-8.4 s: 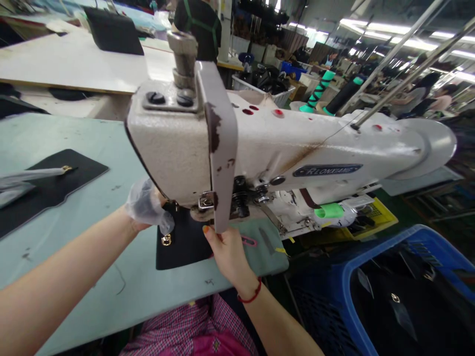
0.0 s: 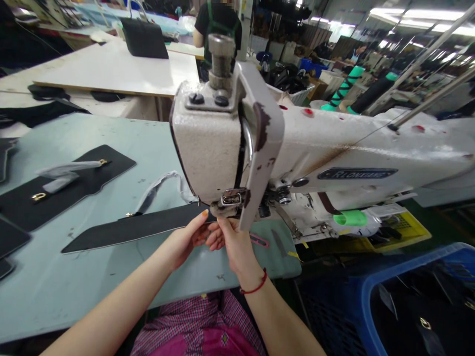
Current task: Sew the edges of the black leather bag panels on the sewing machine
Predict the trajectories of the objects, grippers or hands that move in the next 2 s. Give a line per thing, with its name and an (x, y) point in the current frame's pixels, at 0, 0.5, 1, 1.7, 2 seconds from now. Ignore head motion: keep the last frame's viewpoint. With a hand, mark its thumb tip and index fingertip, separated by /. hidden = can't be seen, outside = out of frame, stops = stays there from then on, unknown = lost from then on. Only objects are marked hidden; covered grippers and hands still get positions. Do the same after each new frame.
black leather bag panel with wrapped handle: (141, 225) (140, 227) (141, 225) (146, 272) (161, 287)
left hand: (209, 216)/(217, 227) (218, 213)/(213, 225) (217, 209)/(208, 223) (216, 210)/(221, 216) (214, 211)/(223, 218)
right hand: (219, 214)/(210, 229) (224, 244)/(213, 265) (219, 252)/(211, 270) (219, 253)/(213, 273) (229, 243)/(221, 250)

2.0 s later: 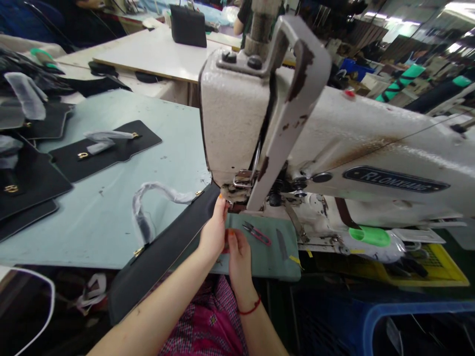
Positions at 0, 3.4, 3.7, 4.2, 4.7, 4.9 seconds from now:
black leather bag panel with wrapped handle: (165, 253) (165, 267) (185, 193) (205, 164) stops
left hand: (224, 197)/(231, 205) (169, 220)/(180, 210) (85, 208)/(81, 188) outside/(7, 194) unknown
right hand: (233, 231)/(224, 236) (262, 270)/(257, 251) (172, 207)/(182, 210) (190, 248)/(192, 245) outside (141, 270)/(133, 254)

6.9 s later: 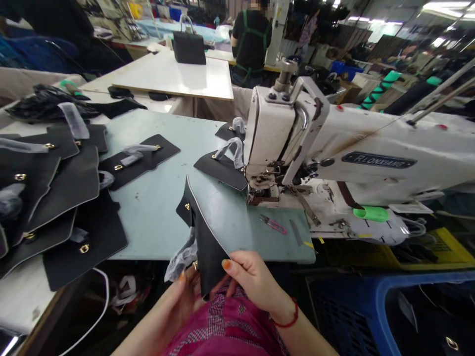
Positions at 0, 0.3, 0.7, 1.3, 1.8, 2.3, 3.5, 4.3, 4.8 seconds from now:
black leather bag panel with wrapped handle: (203, 239) (216, 210) (225, 183) (224, 192) (223, 194) (222, 194) (217, 187) (202, 205) (206, 214)
right hand: (224, 261)/(225, 282) (238, 230)/(228, 247) (247, 201)/(242, 218) (252, 195)/(239, 211) (248, 199)/(240, 216) (248, 197)/(238, 214) (243, 195)/(234, 209) (252, 196)/(255, 217) (275, 224)/(272, 220)

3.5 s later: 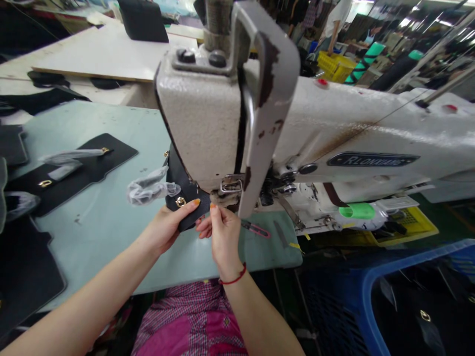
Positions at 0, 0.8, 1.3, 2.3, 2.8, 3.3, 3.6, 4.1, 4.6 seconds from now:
black leather bag panel with wrapped handle: (178, 172) (178, 172) (178, 172) (197, 151) (187, 154) (171, 159) stops
black leather bag panel with wrapped handle: (186, 194) (167, 219) (172, 230) (172, 230) (172, 230) (169, 226) (168, 223) (165, 238) (161, 229)
pink thread snips: (256, 229) (256, 230) (256, 231) (205, 198) (262, 246) (265, 236) stops
left hand: (200, 205)/(199, 210) (213, 228)/(207, 216) unknown
right hand: (214, 204)/(203, 223) (223, 205)/(229, 230) (256, 230)/(254, 225) (205, 203)/(207, 206) (257, 251)/(254, 251) (234, 223)/(229, 230) (223, 226)/(230, 241) (224, 226)/(234, 242) (224, 216)/(235, 233)

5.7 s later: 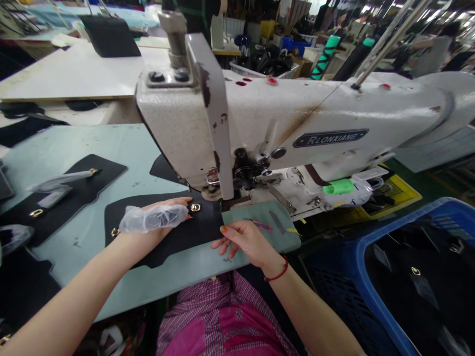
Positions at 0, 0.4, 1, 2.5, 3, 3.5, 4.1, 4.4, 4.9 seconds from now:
black leather bag panel with wrapped handle: (163, 227) (162, 228) (163, 228) (146, 228) (157, 227) (174, 216) (168, 218) (167, 220) (163, 219)
right hand: (222, 226)/(217, 243) (220, 227)/(216, 244) (219, 228)/(215, 245) (220, 221)/(222, 241) (216, 209)/(220, 228) (215, 202)/(218, 221) (216, 204)/(217, 219) (219, 210)/(220, 222) (222, 234)/(223, 244)

